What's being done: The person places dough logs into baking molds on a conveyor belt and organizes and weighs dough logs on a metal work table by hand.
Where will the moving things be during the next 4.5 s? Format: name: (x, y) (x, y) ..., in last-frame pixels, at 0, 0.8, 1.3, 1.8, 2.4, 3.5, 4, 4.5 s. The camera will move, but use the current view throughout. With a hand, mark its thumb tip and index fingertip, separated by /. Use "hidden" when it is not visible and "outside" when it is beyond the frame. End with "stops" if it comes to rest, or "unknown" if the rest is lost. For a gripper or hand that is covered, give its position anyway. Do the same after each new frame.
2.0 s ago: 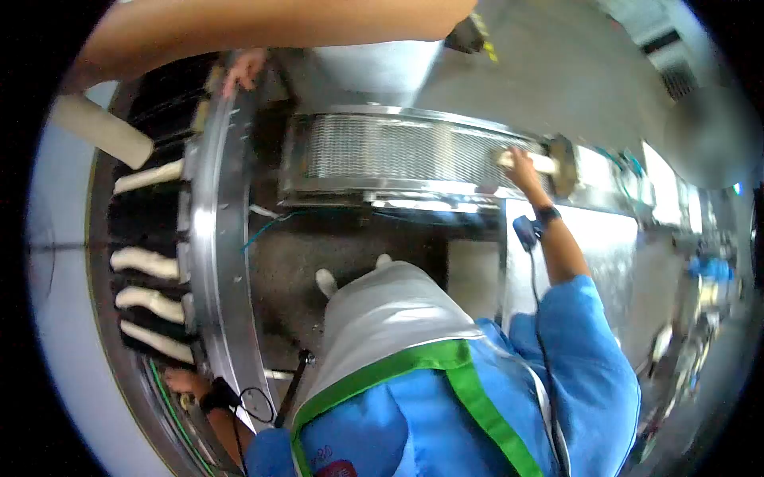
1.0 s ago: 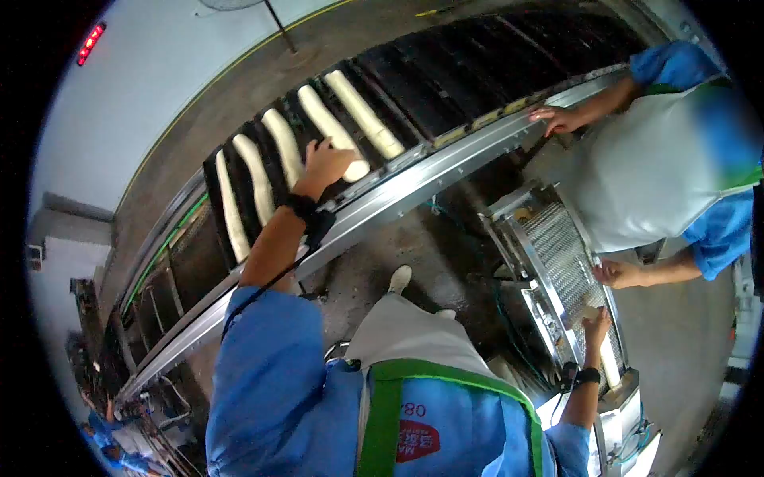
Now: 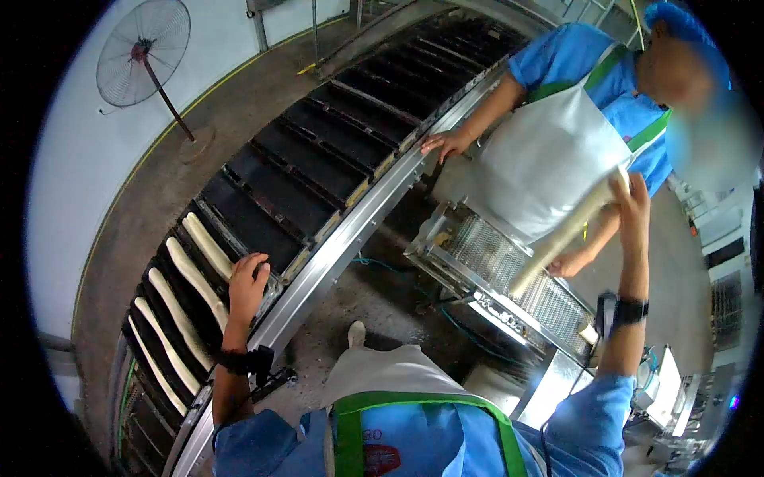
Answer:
pale dough log: (566, 234) (355, 118) (349, 127) (316, 140) (320, 132) (323, 132) (316, 130) (315, 128)
pale dough log: hidden hidden hidden hidden (598, 319) (572, 197) (346, 109) (336, 108)
left hand: (264, 267)/(262, 258) (293, 238)/(291, 226) (378, 137)/(361, 145) (326, 145)/(314, 158) (320, 136)/(304, 145) (342, 152)/(324, 149) stops
right hand: (618, 182)/(619, 174) (417, 180)/(413, 170) (514, 269)/(512, 264) (543, 297)/(541, 296) (569, 328)/(582, 321) (637, 193)/(644, 180) (397, 143)/(396, 121) (383, 128)/(380, 119)

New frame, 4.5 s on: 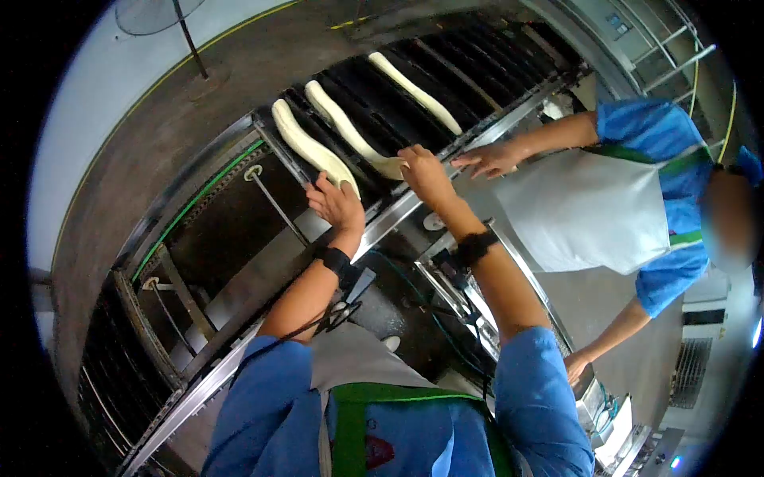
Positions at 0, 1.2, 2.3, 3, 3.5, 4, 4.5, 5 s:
pale dough log: (351, 135) (404, 163) stops
pale dough log: hidden hidden hidden (581, 377) (567, 358) (576, 352) (599, 228) (371, 124)
left hand: (343, 184)/(323, 175) (331, 168)/(314, 161) (303, 160)/(289, 168) (317, 165)/(295, 165) (290, 167)/(283, 164) (284, 188)/(274, 185) (291, 190)/(280, 182) (299, 183)/(288, 176)
right hand: (405, 167)/(402, 153) (478, 309)/(480, 295) (561, 382)/(556, 377) (586, 384)/(583, 374) (555, 354)/(568, 347) (565, 339)/(572, 330) (663, 249)/(668, 233) (449, 163)/(446, 146)

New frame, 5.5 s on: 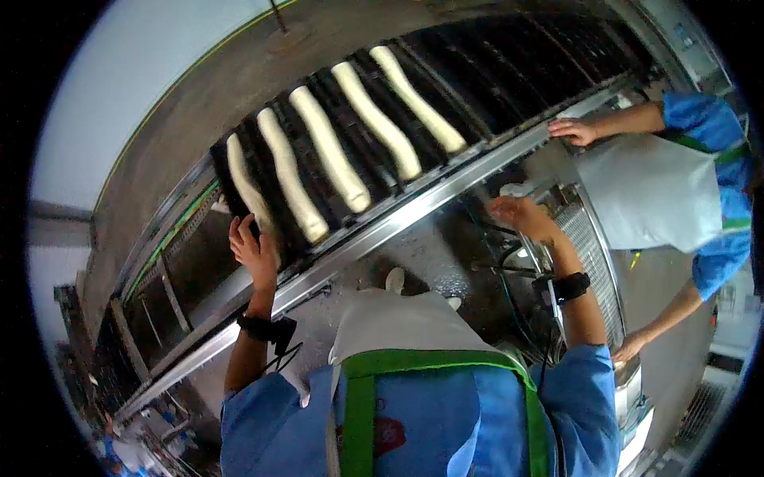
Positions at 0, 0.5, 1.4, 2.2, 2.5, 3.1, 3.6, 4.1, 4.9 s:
left hand: (264, 230)/(251, 216) (480, 146)/(479, 128) (498, 148)/(490, 139) (464, 136)/(460, 125) (515, 95)/(502, 88) (485, 113)/(492, 90) (484, 83)/(460, 90) (474, 79)/(452, 86) (478, 84)/(454, 88)
right hand: (498, 216)/(491, 207) (605, 276)/(599, 275) (610, 366)/(605, 362) (609, 362)/(604, 361) (607, 359)/(604, 359) (598, 355)/(600, 355) (615, 343)/(619, 344) (585, 364)/(600, 361) (594, 361)/(604, 356)

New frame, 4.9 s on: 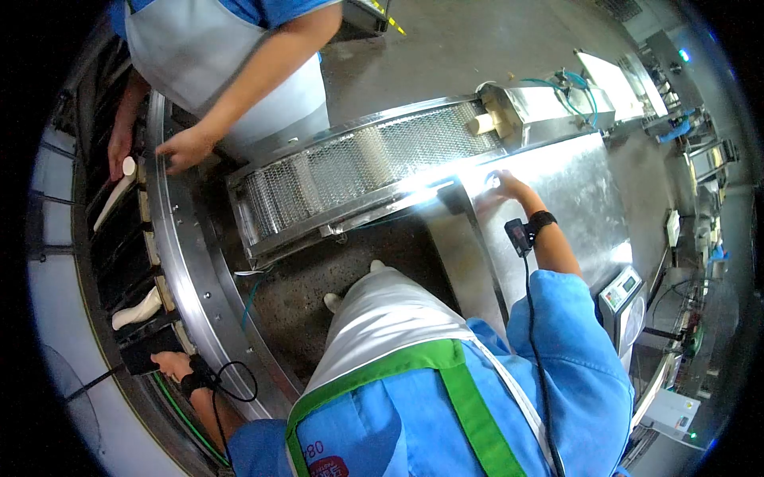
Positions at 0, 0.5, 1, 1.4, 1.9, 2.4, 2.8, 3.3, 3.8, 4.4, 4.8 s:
pale dough log: (481, 124) (467, 124) (432, 98) (79, 317) (154, 360) (152, 366) (152, 356) (143, 363) (147, 364) (153, 362) (153, 362)
left hand: (154, 353)/(163, 366) (150, 358)/(160, 367) (154, 363)/(163, 371) (156, 370)/(164, 371) (158, 376)/(164, 375) (159, 377)/(163, 372) (160, 374)/(164, 370) (158, 364)/(163, 372) (154, 363)/(161, 379) stops
right hand: (487, 202)/(486, 179) (459, 139)/(446, 119) (451, 67)/(442, 41) unknown

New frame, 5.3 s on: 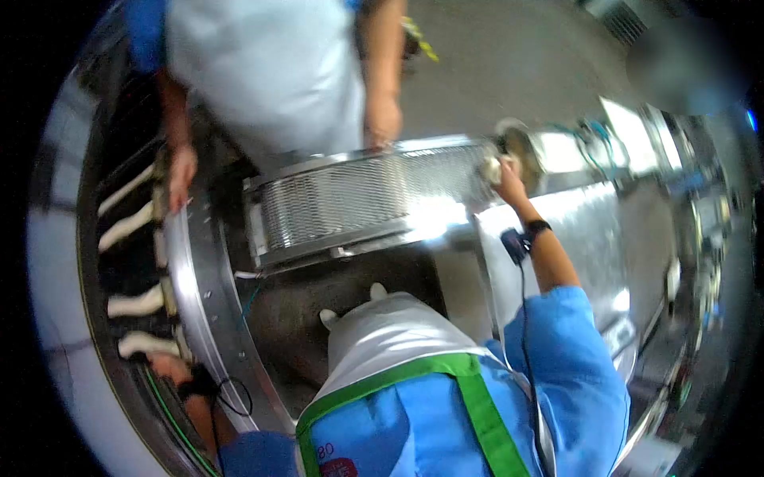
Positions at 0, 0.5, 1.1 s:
pale dough log: (499, 169) (493, 174) (144, 245)
left hand: (149, 348)/(152, 353) (150, 368)/(155, 383) (169, 399)/(172, 410)
right hand: (491, 185)/(498, 157) (485, 188)/(484, 167) (78, 204)/(95, 67)

